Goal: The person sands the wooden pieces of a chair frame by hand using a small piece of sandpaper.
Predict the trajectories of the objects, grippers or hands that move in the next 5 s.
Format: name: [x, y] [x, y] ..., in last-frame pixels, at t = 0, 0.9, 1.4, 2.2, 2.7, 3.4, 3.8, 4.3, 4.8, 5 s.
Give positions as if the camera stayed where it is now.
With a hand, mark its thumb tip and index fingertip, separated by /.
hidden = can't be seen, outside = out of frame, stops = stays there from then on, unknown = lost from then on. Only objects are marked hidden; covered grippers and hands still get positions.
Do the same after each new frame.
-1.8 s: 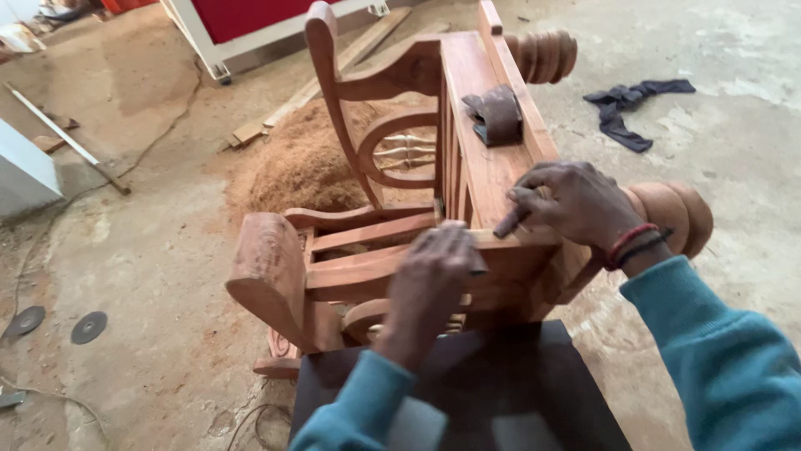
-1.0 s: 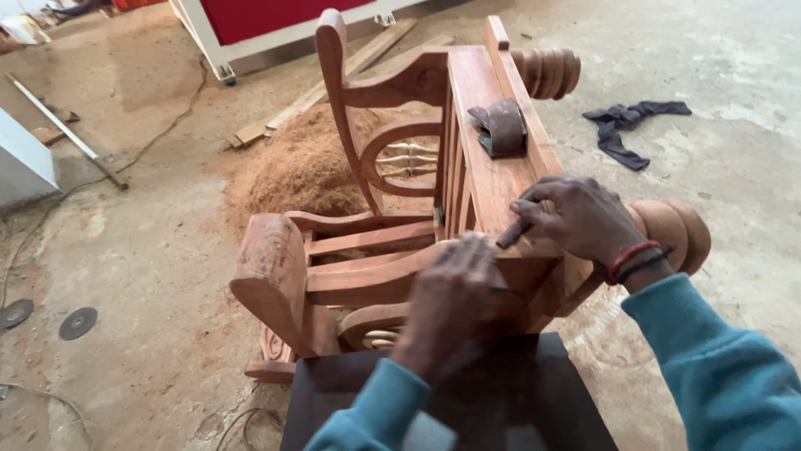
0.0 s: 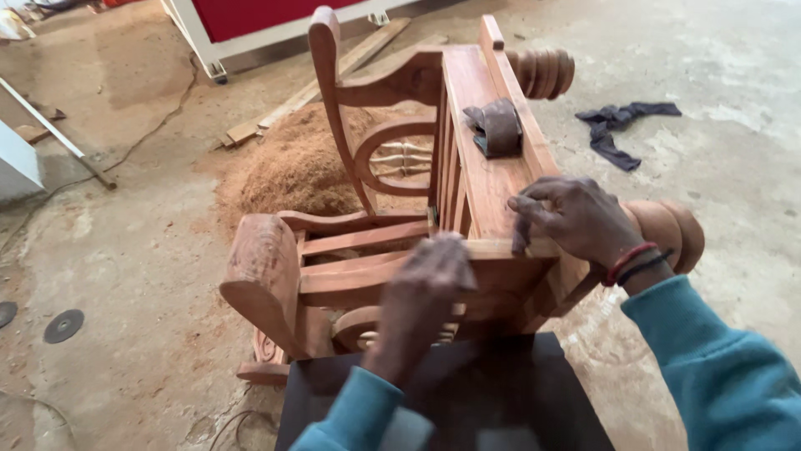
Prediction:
small folded sandpaper piece: [466, 274] [480, 252] [430, 258] [416, 279] [392, 286] [426, 277] [442, 273] [435, 255] [399, 264] [412, 257]
left hand: [452, 271]/[459, 242] [473, 248]/[471, 255] [437, 250]/[441, 228] [417, 273]/[416, 248] [395, 280]/[395, 253] [419, 272]/[426, 244] [436, 273]/[443, 238] [432, 258]/[436, 239] [401, 254]/[404, 258] [416, 250]/[410, 256]
right hand: [512, 204]/[521, 224] [508, 208]/[519, 210] [509, 207]/[512, 208] [507, 205]/[516, 220] [505, 206]/[517, 229] [504, 202]/[514, 220] [505, 200]/[514, 211] stops

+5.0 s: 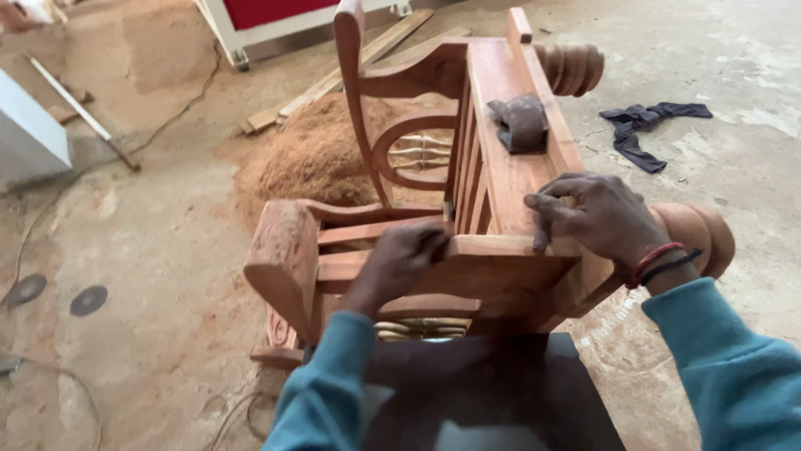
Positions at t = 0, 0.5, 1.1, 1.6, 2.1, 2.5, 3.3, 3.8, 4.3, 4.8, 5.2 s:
small folded sandpaper piece: [439, 246] [450, 238] [461, 233] [464, 233] [477, 226] [445, 242] [395, 254] [378, 263] [371, 262] [374, 268] [412, 271]
left hand: [445, 238]/[437, 244] [459, 233]/[458, 234] [473, 227]/[465, 235] [466, 232]/[459, 234] [475, 231]/[466, 235] [451, 239]/[440, 238] [393, 261]/[400, 250] [384, 265]/[390, 252] [366, 267]/[381, 247] [364, 283]/[371, 250] [410, 282]/[396, 258]

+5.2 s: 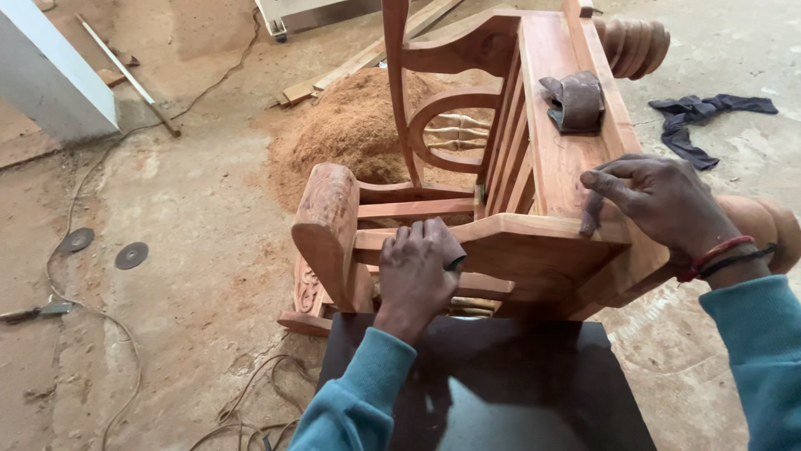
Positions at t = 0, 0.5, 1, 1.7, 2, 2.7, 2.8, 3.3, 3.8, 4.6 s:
left hand: [448, 261]/[435, 237] [438, 263]/[433, 225] [432, 269]/[434, 226] [394, 248]/[402, 219] [451, 246]/[467, 215] [412, 254]/[416, 232] [464, 253]/[469, 221] [471, 260]/[473, 221] [482, 258]/[490, 212] [430, 245]/[440, 233]
right hand: [591, 180]/[592, 181] [597, 179]/[597, 183] [593, 181]/[594, 201] [594, 183]/[594, 178] [595, 182]/[595, 179] [596, 190]/[598, 189] [594, 190]/[601, 195] [597, 189]/[600, 197] [602, 181]/[600, 185] [591, 184]/[597, 185]

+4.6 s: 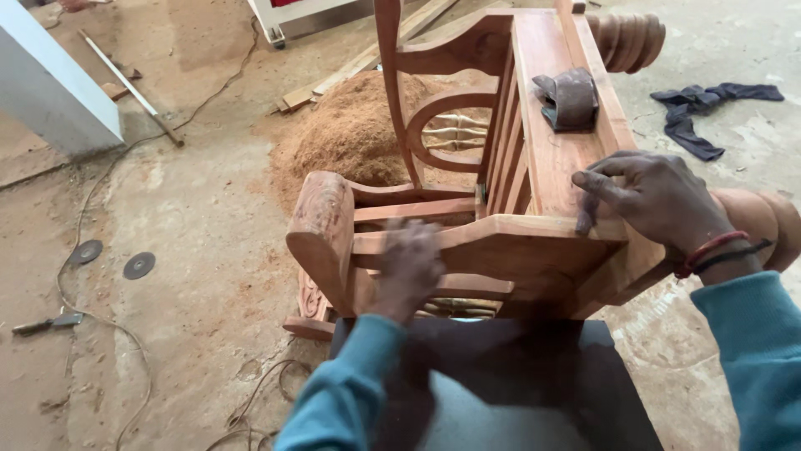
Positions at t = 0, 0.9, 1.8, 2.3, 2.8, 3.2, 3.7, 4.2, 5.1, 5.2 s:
small folded sandpaper piece: hidden [427, 244] [453, 234] hidden hidden hidden hidden hidden hidden hidden
rolled sandpaper tube: [587, 210] [592, 218] [589, 212] [595, 214] [594, 210] [592, 211] [594, 211] [596, 213] [602, 217] [597, 220]
left hand: [425, 246]/[435, 233] [433, 243]/[448, 228] [436, 245]/[461, 221] [459, 264]/[462, 220] [456, 273]/[466, 213] [531, 263]/[522, 203] [509, 278]/[479, 216] [511, 270]/[491, 207] [526, 275]/[499, 216] [510, 275]/[487, 213]
right hand: [585, 181]/[592, 182] [591, 181]/[591, 195] [593, 180]/[592, 186] [601, 177]/[599, 174] [596, 176]/[598, 185] [596, 176]/[597, 172] [593, 175]/[596, 190] [593, 177]/[597, 199] [602, 179]/[600, 194] [598, 185]/[596, 202]

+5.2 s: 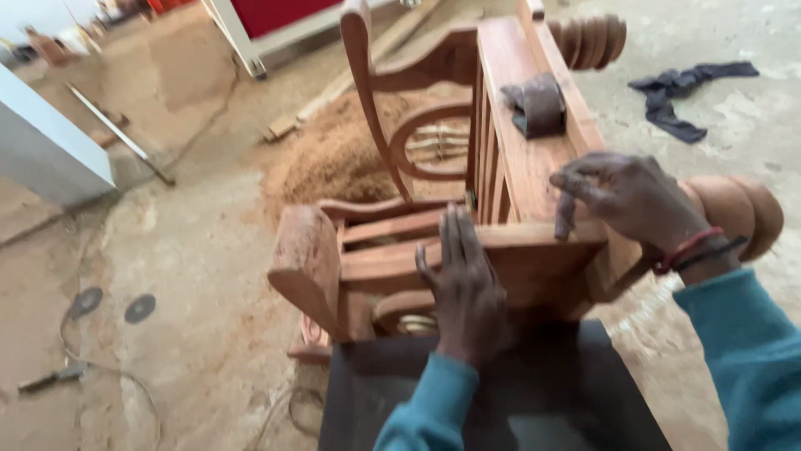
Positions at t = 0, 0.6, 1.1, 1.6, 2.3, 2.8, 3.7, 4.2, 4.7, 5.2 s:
rolled sandpaper tube: [564, 214] [567, 209] [568, 208] [564, 200] [568, 208] [567, 207] [569, 204] [564, 206] [568, 202] [570, 196]
left hand: [490, 279]/[457, 221] [479, 271]/[451, 217] [487, 279]/[451, 223] [499, 286]/[462, 244] [502, 281]/[473, 237] [501, 284]/[464, 240] [485, 293]/[446, 243] [463, 278]/[433, 226] [470, 286]/[440, 236] [487, 291]/[443, 239]
right hand: [559, 179]/[562, 195] [561, 173]/[563, 198] [564, 169]/[565, 182] [565, 163]/[567, 186] [565, 170]/[567, 166] [566, 166]/[568, 185] [572, 162]/[567, 173] [571, 167]/[567, 165] [570, 167]/[569, 161] [576, 158]/[575, 158]

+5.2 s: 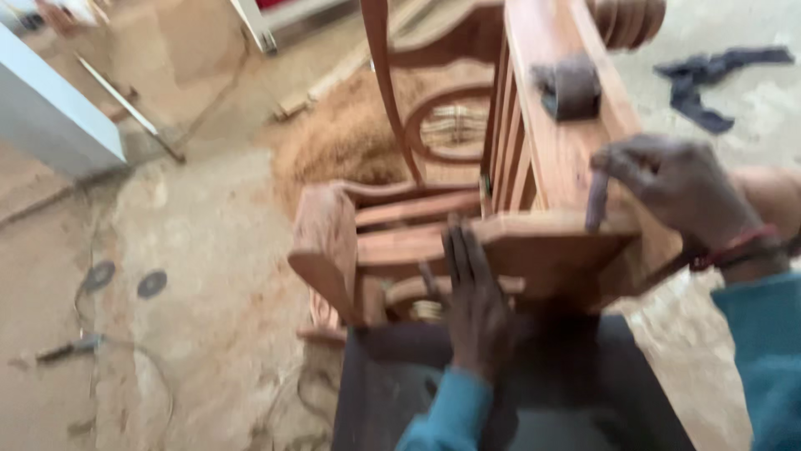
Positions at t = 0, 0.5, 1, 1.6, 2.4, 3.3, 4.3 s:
left hand: [507, 296]/[463, 242] [466, 283]/[445, 235] [478, 301]/[455, 249] [506, 296]/[476, 248] [466, 294]/[444, 249] [498, 283]/[469, 236] [508, 280]/[477, 232]

